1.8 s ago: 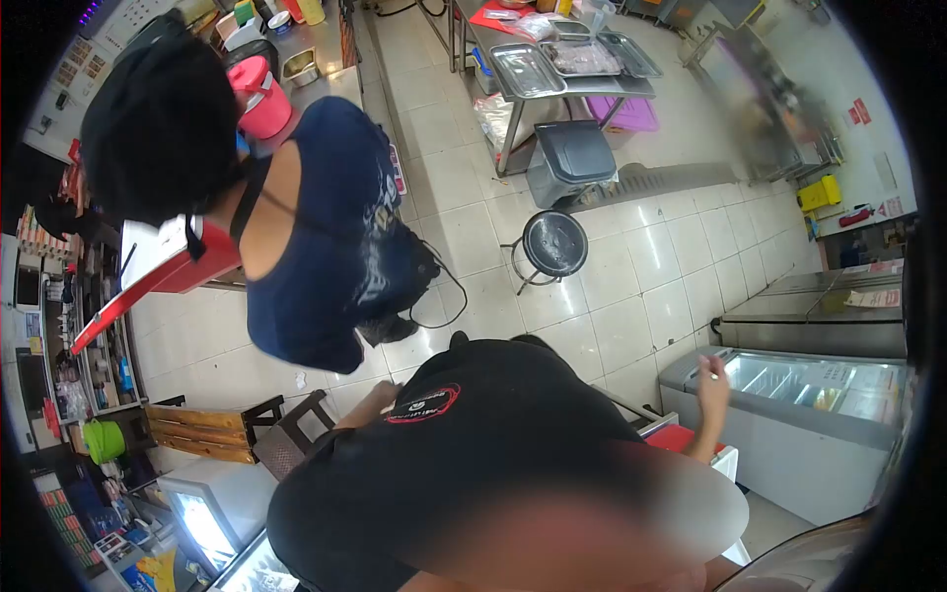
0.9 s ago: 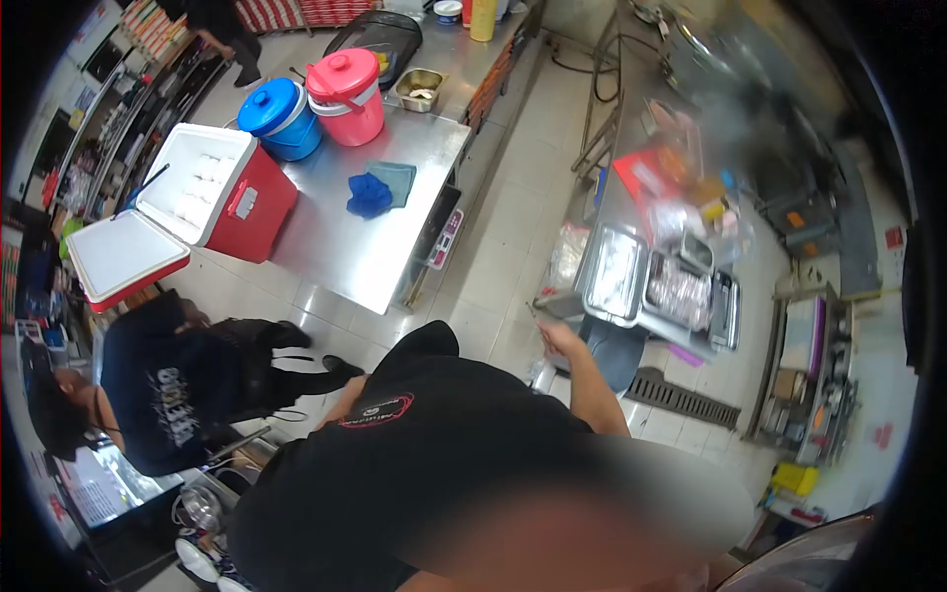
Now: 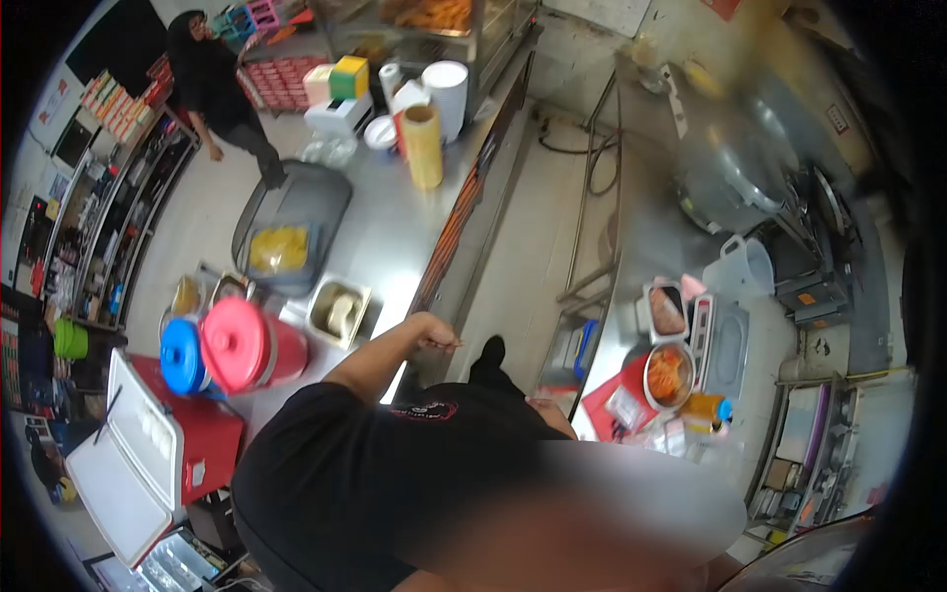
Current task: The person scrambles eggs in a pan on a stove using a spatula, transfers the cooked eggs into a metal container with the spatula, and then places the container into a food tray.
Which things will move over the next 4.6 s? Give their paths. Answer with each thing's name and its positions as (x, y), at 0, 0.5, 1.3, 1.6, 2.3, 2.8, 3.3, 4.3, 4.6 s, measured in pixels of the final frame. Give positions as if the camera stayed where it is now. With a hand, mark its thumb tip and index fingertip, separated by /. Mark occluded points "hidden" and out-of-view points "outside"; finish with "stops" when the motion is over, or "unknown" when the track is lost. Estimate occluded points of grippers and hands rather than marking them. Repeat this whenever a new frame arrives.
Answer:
blue silicone spatula: hidden (643, 69) (643, 69) (643, 69) (651, 66) (706, 72) (700, 75) (714, 74) (712, 76)
left hand: (465, 339)/(445, 346) outside outside (634, 15)/(634, 14) (624, 53)/(620, 55) (679, 65)/(679, 70) stops
right hand: (526, 401)/(524, 412) (550, 266)/(556, 279) (610, 154)/(605, 164) (632, 77)/(628, 81) (645, 60)/(643, 60) (715, 67)/(715, 69) (702, 71)/(704, 74) (714, 69)/(715, 73) (714, 71)/(715, 74)

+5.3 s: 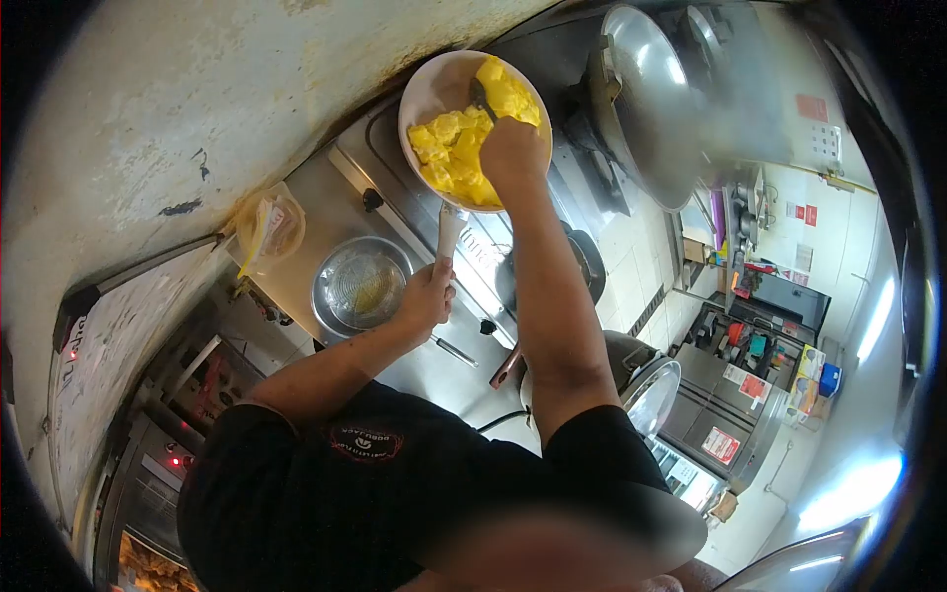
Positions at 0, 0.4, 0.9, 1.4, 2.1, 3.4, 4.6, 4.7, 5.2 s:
blue silicone spatula: (488, 111) (505, 141) (515, 128) (517, 176) (479, 193) (505, 148) (497, 137) (502, 145) (534, 132)
right hand: (496, 139)/(497, 142) (522, 163)/(523, 163) (548, 152)/(548, 146) (530, 182)/(529, 190) (494, 247)/(499, 228) (528, 165)/(514, 182) (521, 164)/(519, 162) (531, 169)/(528, 168) (543, 141)/(540, 136)

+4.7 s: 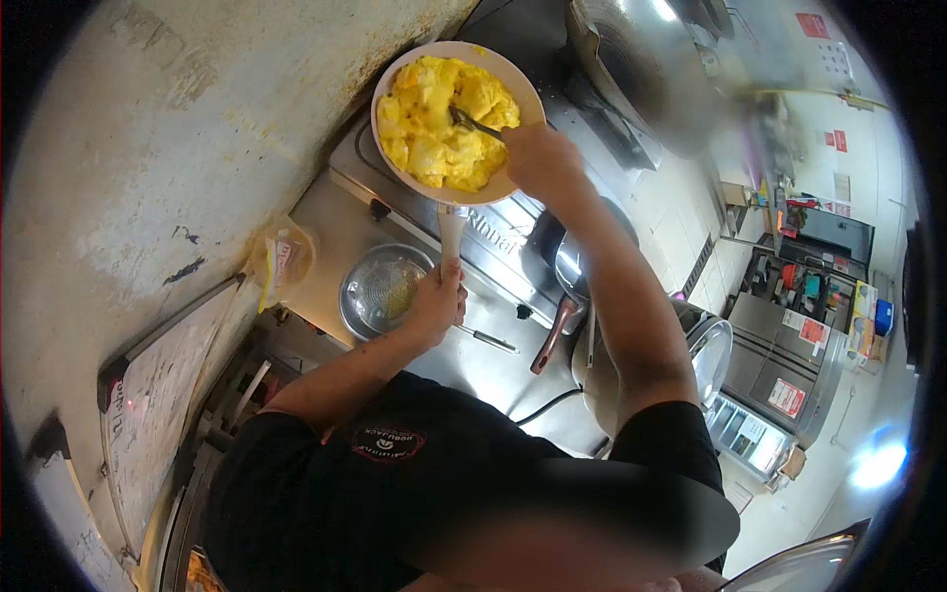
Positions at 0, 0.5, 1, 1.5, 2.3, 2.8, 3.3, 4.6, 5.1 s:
blue silicone spatula: (484, 129) (521, 106) (469, 136) (494, 151) (434, 122) (454, 121) (462, 145) (475, 131) (478, 123)
right hand: (518, 148)/(517, 146) (531, 113)/(528, 108) (514, 177)/(500, 153) (526, 174)/(517, 157) (478, 137)/(476, 132) (487, 134)/(486, 130) (497, 180)/(495, 168) (508, 156)/(508, 160) (509, 137)/(509, 136)

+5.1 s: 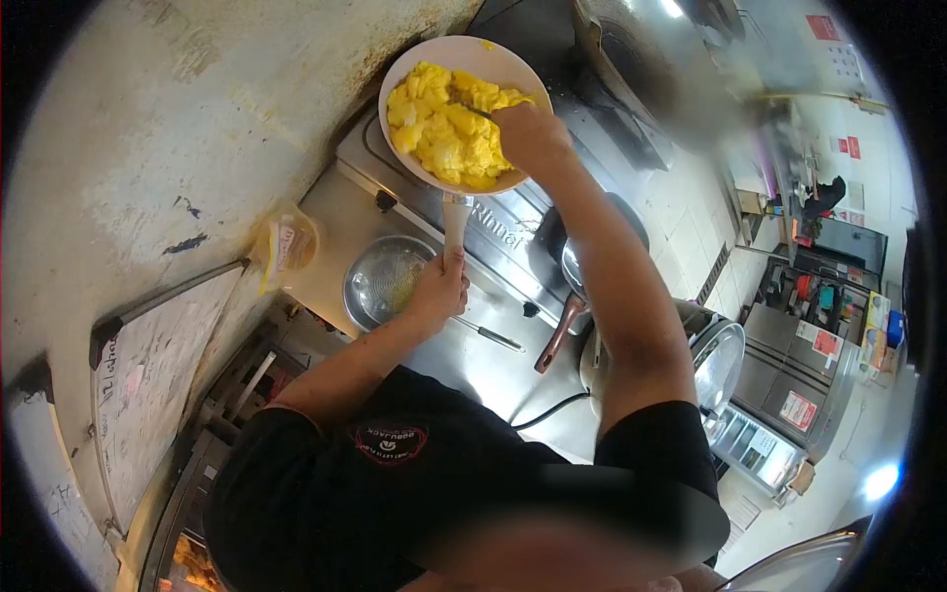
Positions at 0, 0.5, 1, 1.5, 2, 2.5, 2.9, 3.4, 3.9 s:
blue silicone spatula: (481, 112) (508, 146) (527, 165) (524, 199) (572, 337) (557, 477) (501, 510) (475, 535) (459, 550)
left hand: (458, 247)/(463, 270) (460, 248)/(463, 269) (444, 248)/(449, 262) (394, 216)/(375, 216) (393, 220)/(385, 215) (464, 408)/(461, 406) (531, 497)/(527, 494) outside outside
right hand: (511, 126)/(512, 125) (528, 172)/(525, 171) (526, 232)/(537, 205) (517, 262)/(532, 232) (554, 392)/(561, 364) (540, 496)/(531, 490) (486, 517)/(476, 510) (462, 537)/(452, 528) (450, 549)/(441, 540)

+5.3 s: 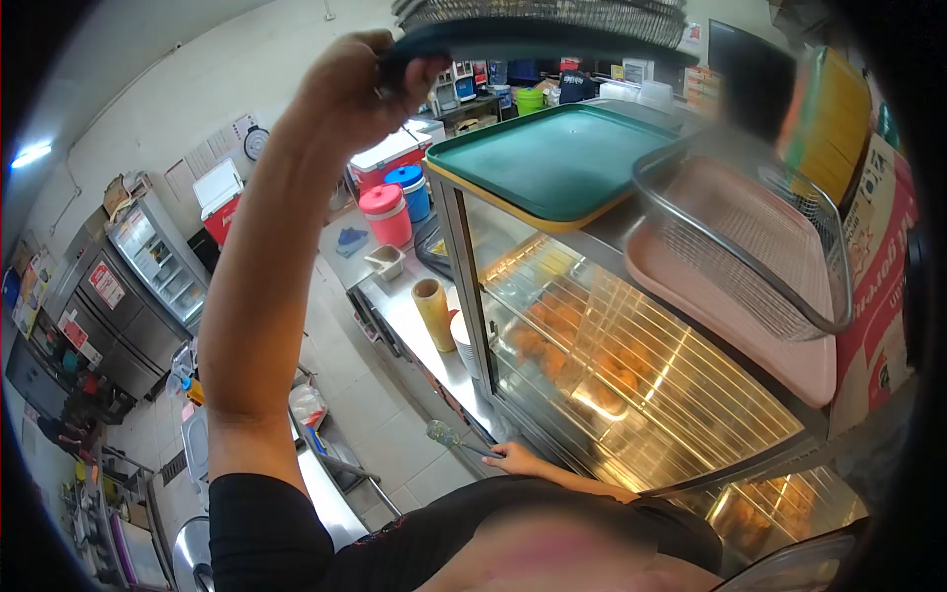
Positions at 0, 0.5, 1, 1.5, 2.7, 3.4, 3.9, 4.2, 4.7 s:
blue silicone spatula: (465, 445) (400, 408) (266, 382) (287, 287) (379, 171) (507, 76) (400, 43) (278, 252) (245, 543)
dark blue plastic tray: (533, 44) (298, 188) (283, 329) (338, 306) (394, 289) (409, 295) stops
wire mesh basket: hidden (271, 141) (268, 297) (328, 277) (402, 186) (550, 106) (536, 140) (535, 119) (535, 119)
wire mesh basket: (537, 7) (271, 155) (267, 305) (333, 283) (400, 285) (414, 291) (394, 274) (381, 123) (563, 34)
wire mesh basket: (537, 21) (286, 162) (275, 312) (336, 289) (396, 285) (411, 292) stops
left hand: (392, 41)/(425, 54) (196, 234)/(215, 225) (251, 346)/(254, 341) (311, 324)/(313, 316) (365, 303)/(366, 293) (384, 316)/(388, 315) (377, 279)/(387, 277) (345, 149)/(353, 145) (407, 35)/(429, 13)
right hand: (482, 459)/(492, 463) (418, 434)/(433, 432) (284, 394)/(293, 383) (302, 307)/(307, 299) (365, 190)/(365, 188) (481, 124)/(489, 111) (431, 156)/(454, 114) (331, 334)/(310, 354) (282, 488)/(260, 506)

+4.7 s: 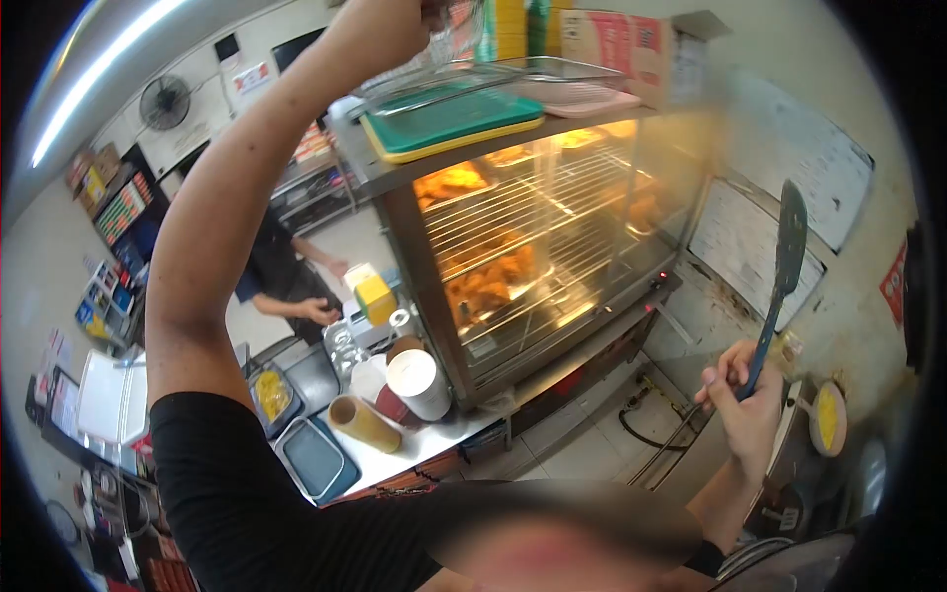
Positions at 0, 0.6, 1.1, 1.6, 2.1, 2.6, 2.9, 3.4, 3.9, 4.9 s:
beige frying pan with scrambled eggs: (829, 419) (829, 419) (829, 419) (829, 419) (831, 420) (833, 419) (849, 422) (815, 564) outside (286, 476)
blue silicone spatula: (775, 299) (681, 409) (686, 420) (696, 500) (686, 514) (614, 473) (573, 448) (551, 481) (444, 469) (265, 479)
left hand: (428, 18)/(437, 4) (607, 439)/(607, 424) (636, 362)/(639, 359) (775, 379)/(776, 374) (805, 420)/(801, 417) (803, 398)/(800, 393) (815, 367)/(815, 367) (809, 415)/(808, 424) (621, 524)/(616, 532) (285, 526)/(283, 527)
right hand: (708, 371)/(737, 378) (663, 442)/(670, 456) (677, 436)/(678, 454) (691, 502)/(676, 521) (681, 504)/(659, 510) (604, 454)/(606, 441) (577, 440)/(584, 426) (563, 467)/(564, 453) (461, 457)/(470, 450) (283, 474)/(283, 474)

